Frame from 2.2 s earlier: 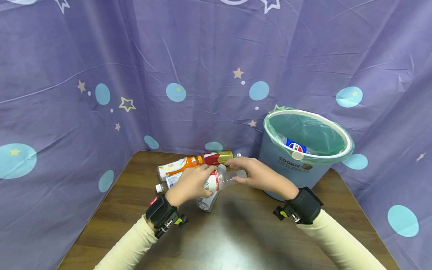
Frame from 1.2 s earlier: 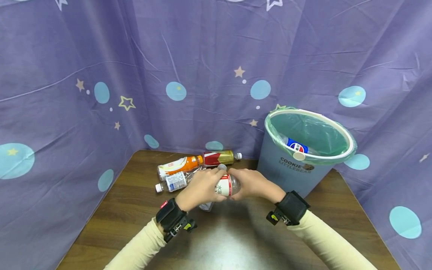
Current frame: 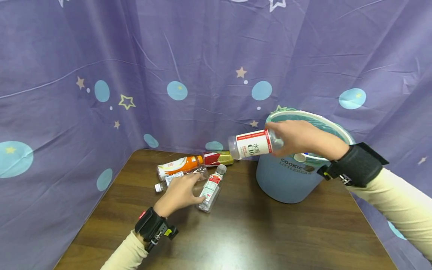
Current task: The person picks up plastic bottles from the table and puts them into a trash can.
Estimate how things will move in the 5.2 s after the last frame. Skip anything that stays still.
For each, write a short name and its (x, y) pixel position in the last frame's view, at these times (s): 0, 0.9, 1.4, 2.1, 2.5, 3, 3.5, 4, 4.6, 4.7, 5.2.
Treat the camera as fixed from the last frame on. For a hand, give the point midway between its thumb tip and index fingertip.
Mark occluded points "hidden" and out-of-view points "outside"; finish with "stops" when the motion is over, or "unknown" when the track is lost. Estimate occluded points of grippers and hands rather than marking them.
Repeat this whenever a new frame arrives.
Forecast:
clear bottle with red and white C100 label: (257, 143) (311, 116) (309, 124) (304, 130) (306, 153) stops
left hand: (208, 191) (201, 197) (200, 198) (200, 200) (200, 200) (201, 202) (202, 199) (207, 191) (215, 187) stops
right hand: (275, 146) (334, 119) (330, 131) (321, 137) unknown

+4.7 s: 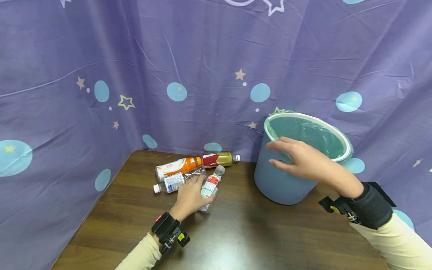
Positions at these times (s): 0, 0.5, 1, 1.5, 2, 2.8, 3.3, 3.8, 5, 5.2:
square clear bottle with red, white and green label: (211, 187) (212, 186) (213, 186) (213, 185) (212, 186) (216, 190) (225, 192) (226, 192) (234, 185) (238, 177)
left hand: (214, 187) (216, 188) (216, 190) (213, 190) (210, 192) (211, 197) (220, 196) (225, 195) (217, 195) (213, 198)
right hand: (273, 157) (264, 179) (264, 184) (264, 186) (263, 190) (256, 191) (239, 190) (232, 196) (251, 184) (258, 174)

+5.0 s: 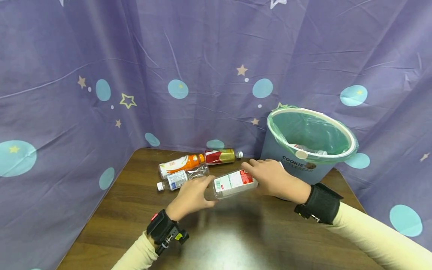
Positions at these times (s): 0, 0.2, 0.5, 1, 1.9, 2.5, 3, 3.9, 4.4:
square clear bottle with red, white and green label: (238, 182) (241, 175) (254, 157) (288, 120) (303, 118) (300, 128) (299, 136) (303, 137) (306, 137)
left hand: (220, 193) (217, 195) (213, 198) (211, 201) (208, 206) (208, 208) (207, 209) (208, 211) (208, 207)
right hand: (255, 181) (262, 171) (276, 155) (310, 124) (321, 122) (314, 136) (311, 138) (310, 134) (310, 125)

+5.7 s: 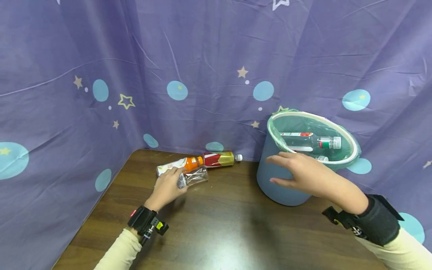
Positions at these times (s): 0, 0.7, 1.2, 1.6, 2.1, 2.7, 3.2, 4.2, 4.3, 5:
clear bottle with blue and white label: (184, 179) (183, 180) (184, 183) (185, 185) (186, 186) (194, 185) (214, 184) (227, 188) (227, 188) (237, 186)
left hand: (189, 179) (183, 182) (183, 187) (184, 191) (184, 191) (193, 187) (211, 185) (225, 189) (225, 189) (217, 189)
right hand: (273, 172) (268, 189) (264, 194) (260, 199) (254, 205) (251, 198) (240, 182) (236, 192) (236, 193) (254, 190)

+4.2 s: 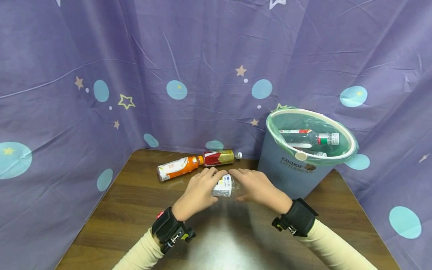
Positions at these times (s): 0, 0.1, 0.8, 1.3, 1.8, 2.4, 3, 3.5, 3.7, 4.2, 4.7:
clear bottle with blue and white label: (227, 185) (227, 185) (237, 183) (267, 151) (301, 121) (300, 133) (299, 141) (299, 141) (299, 141) (298, 143) (299, 145)
left hand: (226, 186) (226, 187) (217, 186) (211, 192) (210, 196) (208, 198) (209, 199) (211, 200) (210, 201) (209, 203) (208, 204)
right hand: (236, 189) (237, 190) (254, 186) (287, 155) (321, 129) (319, 139) (313, 146) stops

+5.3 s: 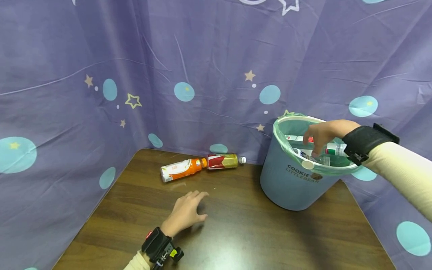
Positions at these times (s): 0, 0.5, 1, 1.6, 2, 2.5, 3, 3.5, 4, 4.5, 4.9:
orange and white bottle: (183, 169) (183, 169) (185, 167) (185, 168) (186, 170) (187, 168) (205, 163) (231, 180) (238, 197) (253, 195) (296, 141)
left hand: (211, 206) (204, 186) (190, 168) (185, 169) (182, 174) (183, 173) (199, 168) (224, 182) (230, 199) (225, 200) (212, 206)
right hand: (314, 150) (299, 133) (288, 147) (283, 182) (282, 191) (278, 190) (267, 178) (247, 181) (239, 200) (259, 198) (300, 145)

